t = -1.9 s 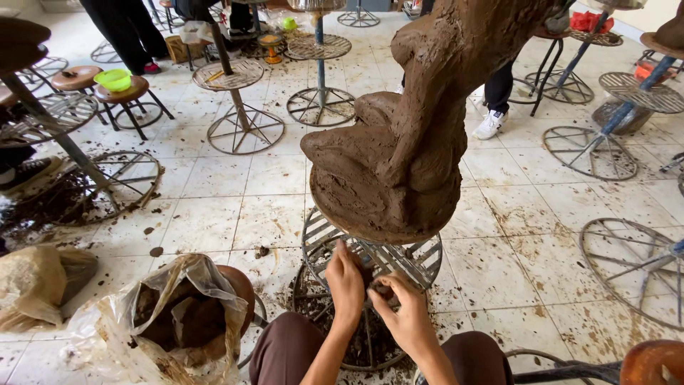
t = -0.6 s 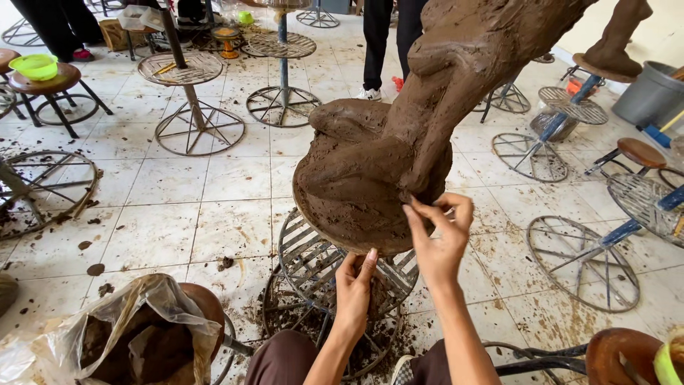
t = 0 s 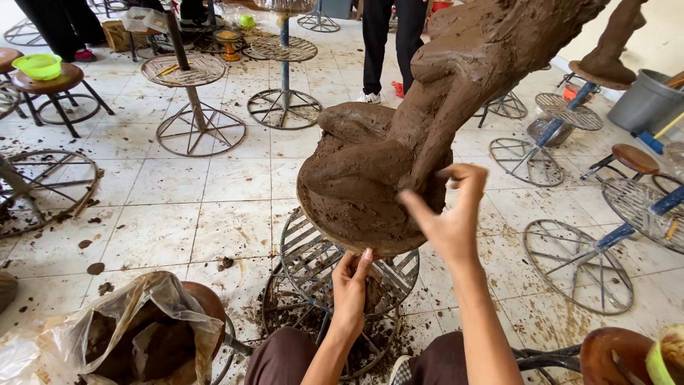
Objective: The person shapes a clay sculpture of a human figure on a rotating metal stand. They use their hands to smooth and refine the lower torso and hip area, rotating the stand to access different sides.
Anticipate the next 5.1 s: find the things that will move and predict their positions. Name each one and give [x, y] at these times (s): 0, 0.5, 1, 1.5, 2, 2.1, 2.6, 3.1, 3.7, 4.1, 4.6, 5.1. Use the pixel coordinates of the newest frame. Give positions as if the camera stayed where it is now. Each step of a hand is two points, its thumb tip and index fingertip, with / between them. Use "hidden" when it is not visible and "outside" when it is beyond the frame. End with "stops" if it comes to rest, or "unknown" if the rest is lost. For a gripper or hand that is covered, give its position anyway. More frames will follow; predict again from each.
left hand: [368, 251]/[372, 259] [361, 250]/[364, 266] [362, 249]/[363, 266] [371, 250]/[372, 263] [362, 249]/[366, 259] [359, 249]/[363, 257] [353, 248]/[358, 261] [347, 249]/[360, 251] [353, 261]/[369, 266] [340, 258]/[359, 267] [343, 257]/[360, 243] [358, 252]/[362, 261]
right hand: [418, 185]/[456, 172] [410, 168]/[435, 167] [392, 186]/[402, 172] [393, 203]/[395, 189] [406, 205]/[430, 187] [400, 202]/[433, 186] [441, 173]/[466, 174] [422, 243]/[425, 239] [378, 314]/[380, 290] [379, 313]/[379, 298] [440, 234]/[433, 218] [428, 203]/[438, 202]

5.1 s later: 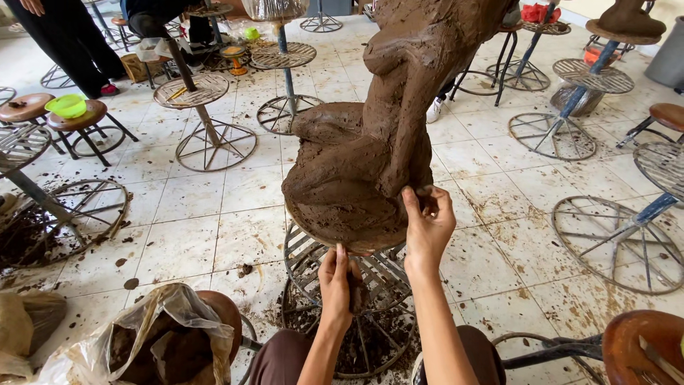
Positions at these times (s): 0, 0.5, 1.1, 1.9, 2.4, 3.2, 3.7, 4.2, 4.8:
small lump of brown clay: [355, 287] [349, 287] [340, 283] [343, 286] [345, 287] [344, 289] [349, 291] [353, 295] [365, 297]
left hand: [343, 250]/[349, 259] [333, 244]/[341, 257] [322, 241]/[331, 260] [325, 243]/[334, 259] [331, 242]/[337, 261] [328, 243]/[337, 258] [332, 245]/[340, 261] [345, 248]/[352, 260] [357, 249]/[363, 262]
right hand: [404, 194]/[416, 192] [402, 211]/[413, 175] [392, 221]/[397, 196] [381, 199]/[397, 198] [412, 172]/[422, 170] [409, 192]/[429, 165] [386, 219]/[386, 203] [388, 211]/[407, 199] [388, 188]/[394, 174]

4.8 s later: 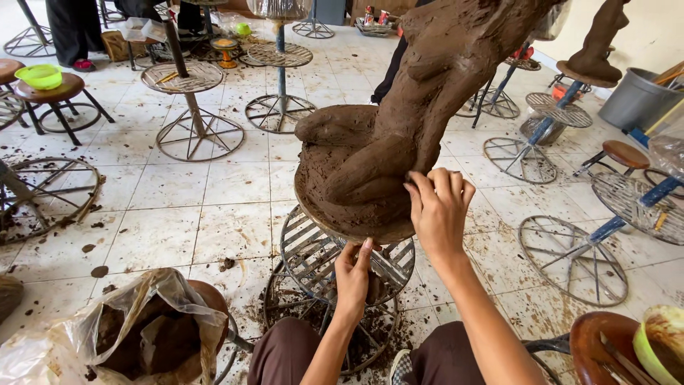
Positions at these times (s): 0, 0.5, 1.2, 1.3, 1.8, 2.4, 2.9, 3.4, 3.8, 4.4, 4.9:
small lump of brown clay: [373, 287] [360, 282] [342, 277] [341, 274] [341, 275] [362, 290] [341, 274] [349, 279] [353, 280] [355, 283] [347, 279]
left hand: [368, 240]/[372, 253] [351, 236]/[357, 251] [328, 233]/[339, 238] [329, 233]/[338, 237] [327, 238]/[341, 244] [335, 251]/[356, 274] [317, 239]/[334, 239] [335, 237]/[341, 241] [341, 236]/[347, 247] [343, 237]/[349, 250] [333, 234]/[340, 246]
right hand: [404, 185]/[411, 173] [420, 178]/[426, 175] [381, 199]/[376, 187] [383, 210]/[376, 199] [371, 266]/[375, 246] [363, 301]/[360, 284] [406, 269]/[399, 261] [380, 208]/[394, 202] [393, 184]/[416, 189] [395, 198]/[420, 182] [390, 184]/[416, 181]

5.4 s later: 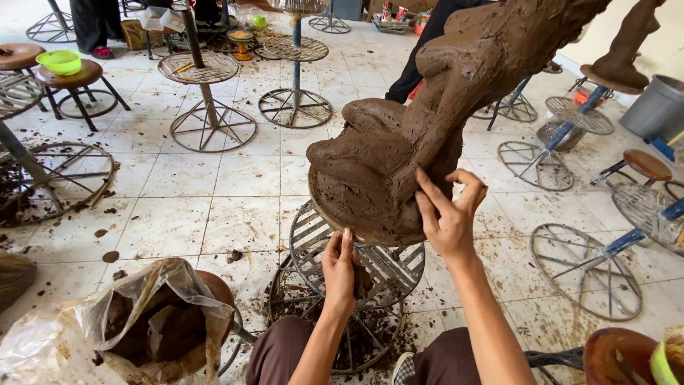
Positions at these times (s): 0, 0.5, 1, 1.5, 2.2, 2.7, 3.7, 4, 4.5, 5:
small lump of brown clay: [361, 280] [365, 283] [363, 281] [363, 282] [372, 291] [377, 290] [367, 287] [359, 281] [352, 274] [346, 269]
left hand: [348, 233]/[357, 242] [352, 233]/[360, 243] [353, 233]/[357, 246] [353, 236]/[360, 247] [372, 242]/[372, 254] [377, 241]/[366, 262] [362, 237]/[361, 254] [355, 234]/[356, 244] [342, 229]/[347, 230] [336, 226]/[342, 228]
right hand: [420, 190]/[417, 168] [429, 190]/[414, 172] [408, 209]/[428, 193] [408, 205]/[449, 169] [420, 193]/[434, 192] [427, 197]/[431, 201] [411, 195]/[423, 200] [412, 201]/[430, 199] [389, 203]/[431, 195] [395, 208]/[426, 196]

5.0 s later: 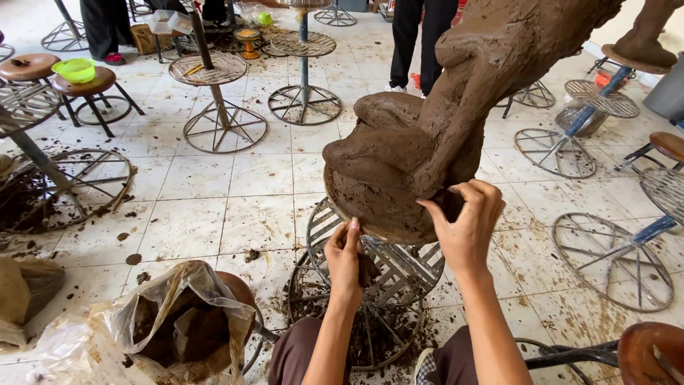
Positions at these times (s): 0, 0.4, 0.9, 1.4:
small lump of brown clay: [367, 269] [384, 285] [391, 286] [396, 288]
left hand: [356, 225]/[361, 227] [378, 238]/[380, 243] [390, 238]/[385, 253] [400, 238]/[390, 253]
right hand: [416, 205]/[450, 192] [480, 193]/[486, 181] [456, 202]/[463, 189] [494, 175]/[499, 157]

